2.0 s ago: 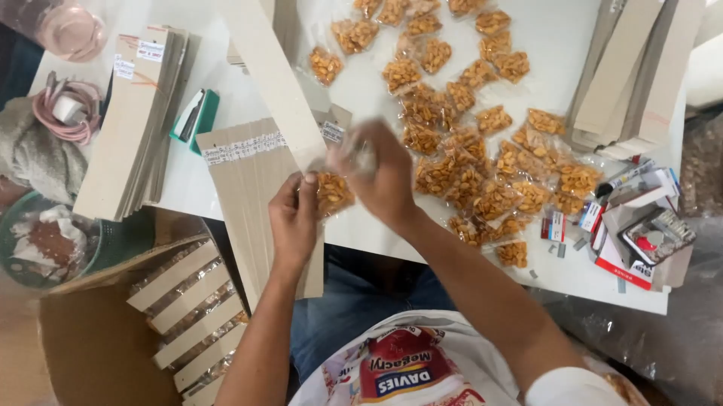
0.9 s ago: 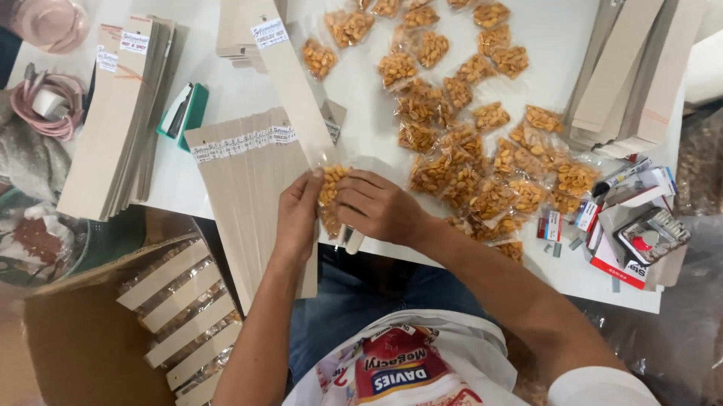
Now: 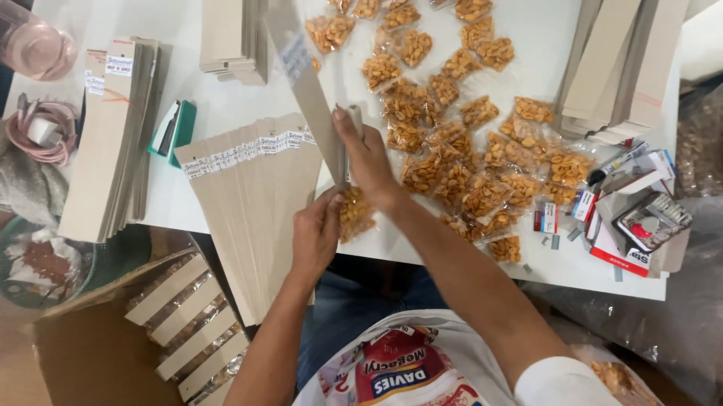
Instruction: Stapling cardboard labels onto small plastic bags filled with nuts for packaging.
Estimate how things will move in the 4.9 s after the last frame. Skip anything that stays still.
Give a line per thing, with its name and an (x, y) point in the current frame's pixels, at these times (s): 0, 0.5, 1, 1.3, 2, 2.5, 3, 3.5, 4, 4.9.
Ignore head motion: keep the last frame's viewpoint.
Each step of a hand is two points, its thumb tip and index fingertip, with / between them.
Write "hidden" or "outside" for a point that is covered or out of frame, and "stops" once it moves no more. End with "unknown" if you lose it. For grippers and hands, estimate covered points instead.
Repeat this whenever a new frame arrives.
beige metal stapler: (354, 135) (448, 97) (399, 131) (395, 140) (353, 118) (379, 126) (333, 127) (325, 126) (432, 171) (382, 113)
labeled cardboard strip: (316, 107) (278, 114) (274, 123) (287, 110) (319, 118) (278, 130) (290, 126) (285, 137) (375, 144) (340, 131)
small bag of nuts: (357, 223) (348, 225) (350, 228) (350, 230) (354, 231) (357, 237) (357, 237) (368, 234) (418, 259) (402, 244)
small bag of nuts: (352, 206) (334, 197) (333, 199) (336, 199) hidden hidden hidden hidden hidden hidden
small bag of nuts: hidden hidden hidden (374, 184) (350, 205) (329, 193) hidden hidden hidden hidden
small bag of nuts: hidden (357, 119) (357, 119) (357, 119) (357, 119) (352, 128) (332, 191) (347, 207) (401, 235) (388, 204)
left hand: (338, 194)/(346, 187) (313, 177)/(313, 173) (306, 173)/(304, 167) (314, 174)/(315, 163) (334, 188)/(343, 200) (302, 169)/(299, 166) (309, 170)/(326, 174) (314, 182)/(325, 188) (376, 197)/(390, 202) (349, 174)/(356, 184)
right hand: (340, 116)/(331, 141) (425, 104)/(455, 82) (421, 145)/(414, 125) (365, 168)/(365, 158) (322, 90)/(317, 102) (365, 135)/(369, 123) (321, 148)/(330, 121) (308, 128)/(304, 126) (528, 142)/(453, 137) (563, 252)/(568, 235)

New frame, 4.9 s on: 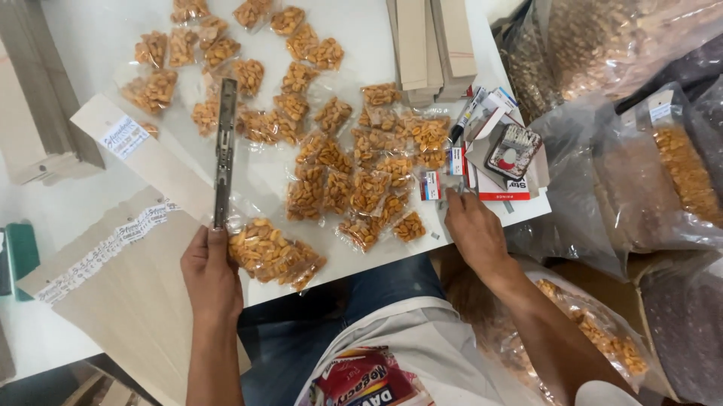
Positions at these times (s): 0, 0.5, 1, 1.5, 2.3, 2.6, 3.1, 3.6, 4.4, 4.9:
beige metal stapler: (224, 155) (239, 148) (216, 156) (213, 153) (236, 173) (212, 175) (289, 163) (242, 250) (173, 169) (219, 123)
labeled cardboard strip: (186, 188) (202, 177) (183, 192) (171, 188) (183, 194) (191, 196) (160, 205) (163, 196) (178, 205) (173, 202)
small bag of nuts: (303, 268) (298, 270) (275, 280) (267, 285) (273, 288) (286, 283) (280, 284) (270, 287) (280, 275) (288, 278)
small bag of nuts: (256, 244) (257, 243) (231, 260) (221, 252) (228, 253) (246, 259) (210, 248) hidden hidden hidden
small bag of nuts: hidden hidden hidden hidden hidden hidden (302, 198) (193, 233) (229, 239) (217, 230)
strip of staples: (458, 188) (335, 199) (224, 226) hidden hidden hidden hidden hidden hidden hidden
left hand: (218, 225)/(230, 232) (222, 220)/(242, 230) (213, 224)/(235, 244) (197, 228)/(208, 257) (205, 230)/(221, 250) (237, 240)/(248, 231) (176, 228)/(177, 225) (153, 220)/(192, 211) (201, 239)/(219, 223) (178, 220)/(184, 207)
right hand: (453, 209)/(449, 192) (334, 205)/(330, 194) (225, 231)/(227, 226) (207, 103)/(212, 82) (217, 152)/(222, 170) (163, 167)/(175, 188) (293, 178)/(296, 160) (220, 258)/(214, 237) (128, 162)/(144, 186) (198, 154)/(209, 153)

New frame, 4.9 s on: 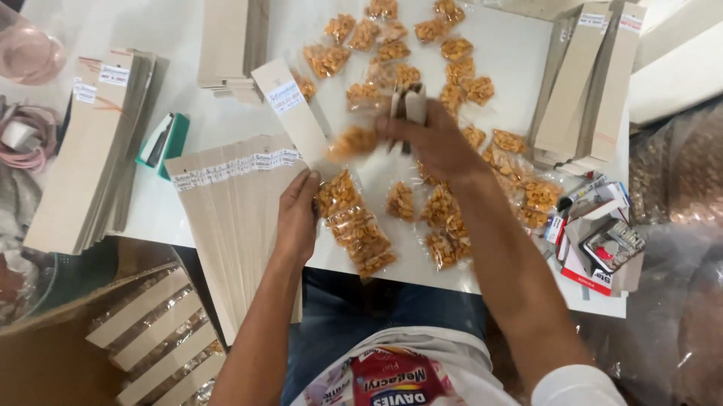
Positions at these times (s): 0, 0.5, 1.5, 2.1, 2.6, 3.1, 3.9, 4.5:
beige metal stapler: (408, 111) (362, 130) (402, 237) (404, 237) (382, 198) (386, 204) (386, 153) (346, 112)
labeled cardboard strip: (316, 156) (323, 166) (300, 179) (302, 183) (316, 168) (315, 175) (317, 180) (333, 162)
small bag of nuts: (375, 262) (378, 267) (378, 277) (383, 270) (378, 263) (369, 267) (369, 273) (367, 262)
small bag of nuts: (354, 142) (340, 192) (298, 176) (301, 178) (330, 184) (322, 184) (321, 186) hidden
small bag of nuts: hidden hidden hidden hidden hidden hidden (381, 134) (338, 160)
left hand: (318, 171)/(317, 163) (319, 172)/(333, 190) (276, 160)/(287, 172) (282, 165)/(294, 174) (310, 166)/(322, 182) (302, 166)/(312, 179) (299, 163)/(293, 161) (318, 147)/(329, 162)
right hand: (379, 127)/(384, 130) (332, 137)/(353, 127) (385, 254)/(382, 244) (383, 241)/(383, 232) (357, 210)/(372, 212) (370, 220)/(402, 199) (390, 163)/(390, 143) (326, 130)/(336, 109)

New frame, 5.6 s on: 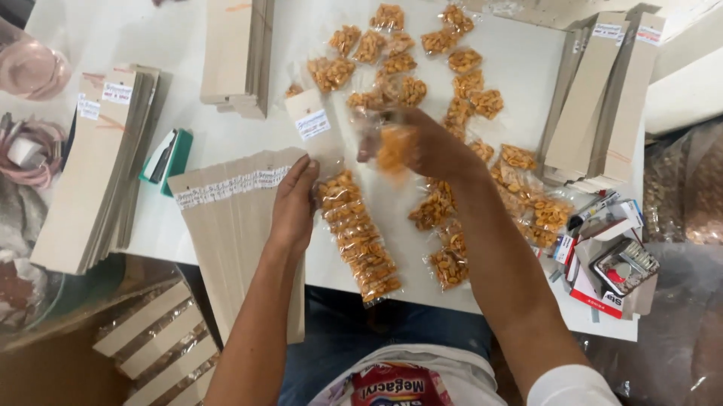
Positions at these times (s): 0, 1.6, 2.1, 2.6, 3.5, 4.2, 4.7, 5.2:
beige metal stapler: (378, 124) (376, 226) (374, 215) (456, 254) (502, 196) (419, 322) (442, 269) (436, 228)
labeled cardboard strip: (341, 194) outside hidden hidden hidden hidden hidden hidden
labeled cardboard strip: hidden hidden hidden hidden hidden (251, 221) (293, 140) (360, 137)
small bag of nuts: (394, 150) outside hidden hidden hidden hidden hidden hidden
small bag of nuts: (491, 289) (491, 289) (491, 289) (491, 289) (491, 289) (424, 274) (406, 317) (381, 256)
left hand: (312, 168)/(313, 155) outside (214, 297)/(210, 288) (248, 262)/(230, 256) (291, 292)/(265, 271) (241, 297)/(227, 306) (339, 247)/(341, 257) (380, 231)/(385, 235)
right hand: (364, 140)/(369, 132) (361, 211)/(359, 217) (367, 219)/(362, 210) (448, 262)/(463, 231) (485, 188)/(483, 188) (433, 296)/(424, 290) (421, 265)/(425, 262) (394, 244)/(416, 220)

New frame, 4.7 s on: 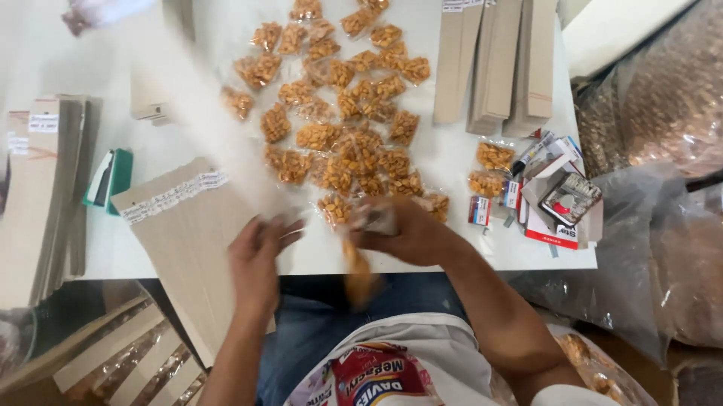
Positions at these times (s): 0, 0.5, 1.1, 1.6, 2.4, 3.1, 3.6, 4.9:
beige metal stapler: (376, 220) (355, 179) (344, 133) (335, 142) (331, 175) (350, 163) (385, 171) (340, 133)
labeled cardboard strip: (209, 124) (259, 102) (247, 93) (297, 98) (273, 106) (336, 127) (219, 143) (195, 162)
small bag of nuts: (358, 276) (318, 220) (309, 206) (306, 223) (319, 223) (336, 233) (293, 237) (293, 247)
small bag of nuts: hidden hidden hidden (434, 201) (434, 201) (434, 201) (339, 194) (273, 229)
left hand: (279, 221)/(283, 231) (301, 191)/(308, 194) (296, 182)/(301, 175) (321, 208)/(295, 180) (288, 197)/(309, 205) (315, 218)/(327, 223) (267, 212)/(269, 205) (249, 210)/(249, 205)
right hand: (354, 220)/(360, 218) (318, 202)/(335, 175) (311, 145)/(315, 139) (330, 130)/(305, 139) (305, 188)/(320, 177) (336, 153)/(329, 162) (352, 193)/(360, 181) (335, 148)/(344, 125)

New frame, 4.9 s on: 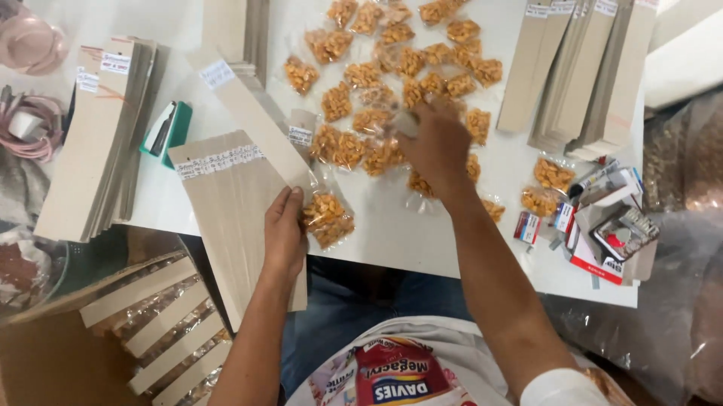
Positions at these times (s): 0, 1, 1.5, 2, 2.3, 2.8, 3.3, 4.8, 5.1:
beige metal stapler: (406, 125) (333, 157) (322, 132) (400, 122) (366, 150) (343, 149) (355, 132) (353, 147) (349, 122)
labeled cardboard strip: (259, 130) (259, 115) (284, 129) (255, 129) (262, 125) (299, 116) (321, 128) (309, 130) (310, 133)
small bag of nuts: (333, 231) (334, 229) (343, 237) (333, 234) (335, 230) (340, 241) (349, 239) (357, 250) (359, 251)
small bag of nuts: hidden (319, 205) (332, 213) (314, 202) (316, 196) hidden hidden hidden hidden
small bag of nuts: hidden hidden hidden hidden hidden (323, 196) (347, 214) hidden hidden
left hand: (303, 187)/(299, 181) (300, 186)/(316, 200) (305, 198)/(320, 207) (297, 179)/(288, 173) (293, 176)/(282, 172) (304, 167)/(324, 177) (333, 192)/(341, 192) (298, 170)/(326, 170) (319, 177)/(335, 184)
right hand: (398, 139)/(411, 118) (314, 169)/(327, 162) (302, 143)/(313, 149) (385, 132)/(397, 116) (374, 159)/(373, 139) (328, 159)/(335, 149) (342, 112)/(323, 135) (344, 166)/(350, 161) (325, 130)/(335, 140)

